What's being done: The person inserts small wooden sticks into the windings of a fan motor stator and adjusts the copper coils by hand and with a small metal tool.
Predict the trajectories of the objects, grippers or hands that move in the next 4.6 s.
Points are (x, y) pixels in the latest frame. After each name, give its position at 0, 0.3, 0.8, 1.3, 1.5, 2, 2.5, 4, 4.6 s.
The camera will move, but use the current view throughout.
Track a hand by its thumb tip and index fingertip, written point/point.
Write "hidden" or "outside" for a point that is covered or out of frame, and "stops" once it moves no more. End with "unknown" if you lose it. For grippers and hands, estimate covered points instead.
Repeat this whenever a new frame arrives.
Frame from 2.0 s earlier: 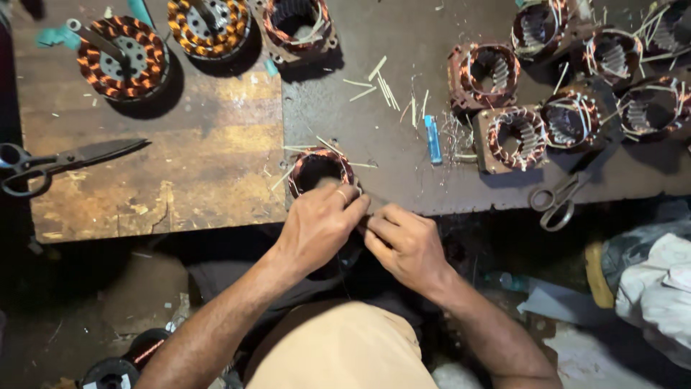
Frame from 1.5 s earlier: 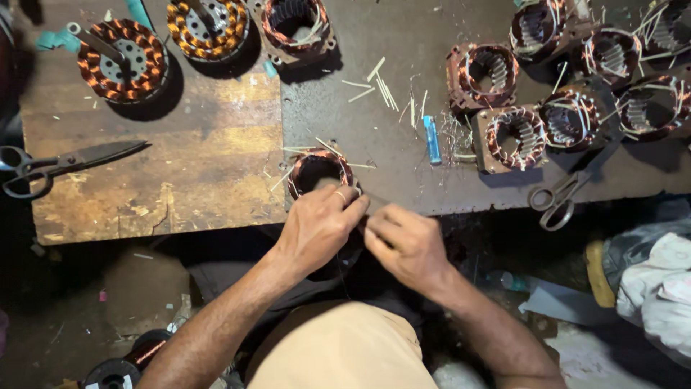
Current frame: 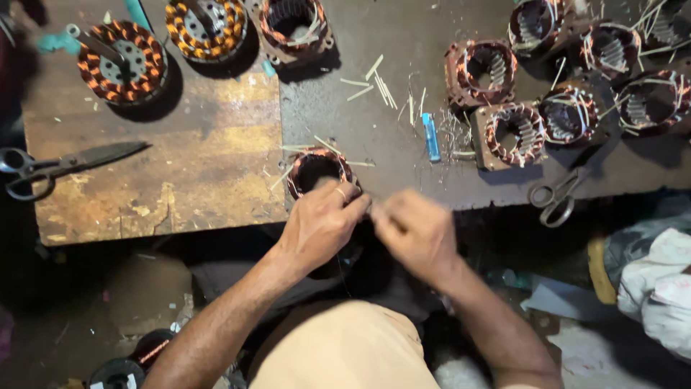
small thin metal blade: (376, 199) (375, 200) (374, 206) (429, 216) (468, 196) hidden hidden hidden hidden
left hand: (355, 213)/(366, 199) (354, 218)/(364, 202) (359, 212)/(366, 199) (357, 213)/(368, 198) (358, 212)/(366, 196) (363, 212)/(368, 198) (362, 211)/(369, 197) (373, 228)/(380, 219) (339, 223)/(346, 211)
right hand: (378, 213)/(389, 216) (383, 202)/(387, 194) (379, 205)/(384, 201) (412, 216)/(418, 209) (450, 194)/(464, 185) (378, 220)/(381, 213) (377, 216)/(385, 214) (393, 121)/(395, 111) (392, 92)/(395, 86)

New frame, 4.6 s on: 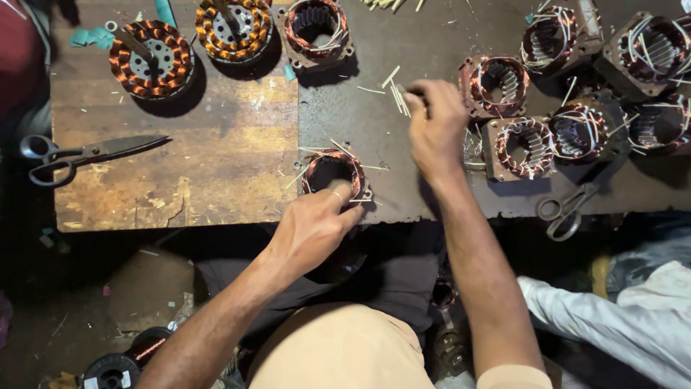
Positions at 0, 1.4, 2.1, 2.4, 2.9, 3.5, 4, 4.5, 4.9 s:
thin cream-colored stick: hidden (446, 252) (388, 228) (360, 214) (357, 209) (354, 207) (354, 206) (356, 212) (358, 216)
left hand: (352, 220)/(359, 209) (398, 243)/(403, 231) (385, 243)/(387, 216) (386, 278)/(398, 265) (356, 229)/(367, 213) (357, 232)/(362, 223) (357, 229)/(359, 221) (356, 222)/(357, 211) (343, 207)/(342, 197)
right hand: (409, 97)/(412, 91) (441, 253)/(474, 244) (394, 232)/(424, 207) (375, 229)/(374, 217) (378, 256)/(376, 250) (381, 214)/(383, 214) (375, 242)/(376, 237) (375, 212)/(368, 205) (368, 203)/(357, 201)

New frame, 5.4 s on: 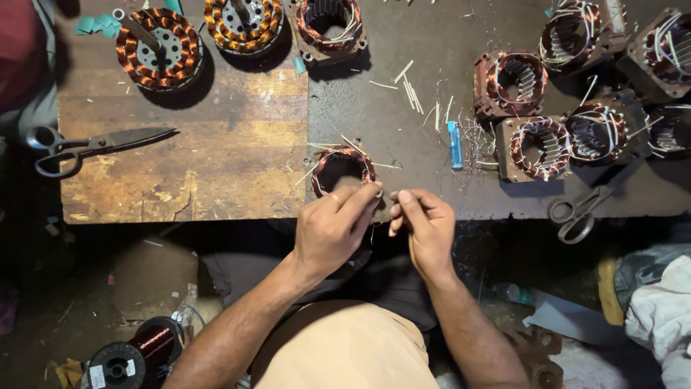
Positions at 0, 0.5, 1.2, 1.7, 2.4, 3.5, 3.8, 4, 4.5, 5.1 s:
left hand: (373, 205)/(374, 186) (325, 207)/(338, 181) (332, 198)/(318, 216) (332, 200)/(311, 215) (327, 218)/(352, 195) (325, 217)/(329, 204) (327, 215)/(331, 207) (333, 217)/(335, 206) (356, 217)/(354, 205) (349, 209)/(349, 199)
right hand: (404, 196)/(394, 197) (359, 201)/(354, 193) (362, 206)/(357, 196) (366, 205)/(357, 196) (394, 208)/(377, 191) (386, 214)/(384, 209) (394, 195)/(399, 181) (387, 195)/(392, 182) (379, 198)/(386, 193) (372, 197)/(379, 193)

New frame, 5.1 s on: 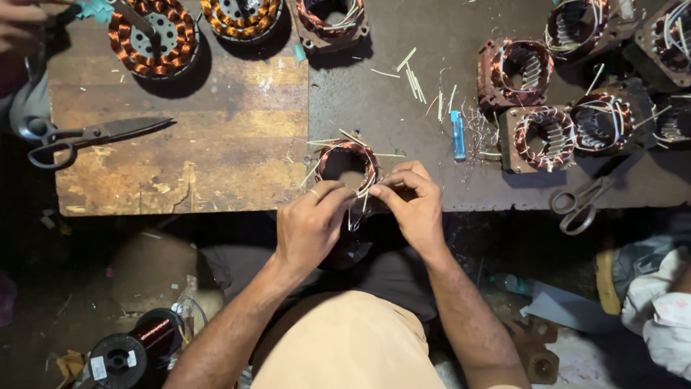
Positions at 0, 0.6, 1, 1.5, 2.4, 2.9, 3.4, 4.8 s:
copper-wound stator with white sleeved leads: (347, 172) (348, 180) (353, 183) stops
left hand: (352, 202)/(351, 193) (298, 185)/(284, 156) (315, 207)/(314, 194) (340, 213)/(347, 202) (356, 207)/(370, 181) (335, 198)/(360, 167) (324, 196)/(341, 172) (312, 163)/(317, 155)
right hand: (374, 191)/(381, 187) (380, 225)/(394, 188) (437, 215)/(446, 212) (363, 218)/(367, 210) (387, 215)/(391, 208) (364, 210)/(364, 199) (355, 210)/(358, 200) (374, 250)/(387, 214)

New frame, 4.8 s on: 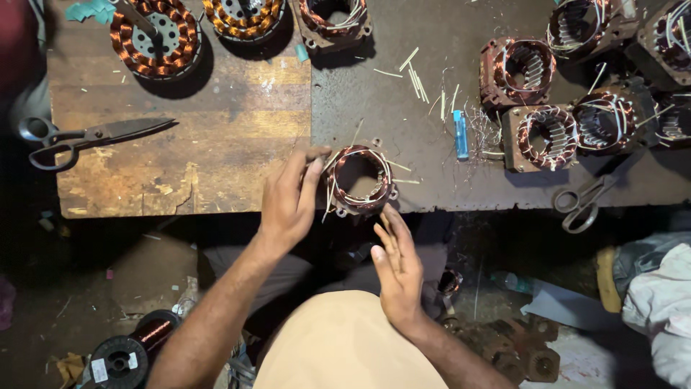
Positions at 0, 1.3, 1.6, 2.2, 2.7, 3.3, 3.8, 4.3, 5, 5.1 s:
left hand: (316, 162)/(322, 154) (372, 211)/(388, 193) (343, 203)/(353, 181) (324, 188)/(315, 189) (333, 187)/(315, 190) (331, 203)/(352, 190) (327, 208)/(353, 197) (313, 203)/(314, 180) (353, 214)/(349, 203) (353, 216)/(350, 205)
right hand: (379, 249)/(392, 213) (406, 203)/(411, 186) (378, 205)/(376, 195) (355, 207)/(359, 196) (357, 207)/(360, 195) (379, 202)/(369, 190) (379, 203)/(366, 192) (391, 219)/(397, 192) (369, 220)/(370, 208) (376, 217)/(379, 205)

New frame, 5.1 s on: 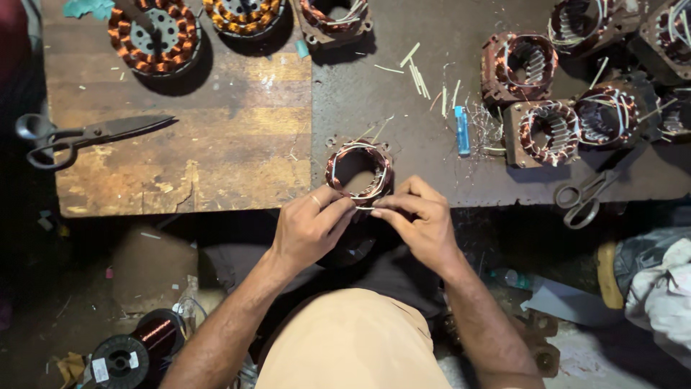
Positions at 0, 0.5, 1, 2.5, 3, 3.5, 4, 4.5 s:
left hand: (356, 212)/(352, 201) (373, 221)/(370, 210) (377, 219)/(376, 208) (376, 213)/(376, 202) (359, 212)/(356, 191) (354, 209)/(354, 189) (342, 209)/(344, 198) (344, 216)/(350, 202)
right hand: (379, 213)/(381, 201) (407, 204)/(406, 201) (403, 201)/(396, 203) (393, 200)/(396, 196) (387, 201)/(395, 198) (381, 211)/(397, 200) (392, 210)/(400, 203) (373, 222)/(376, 212)

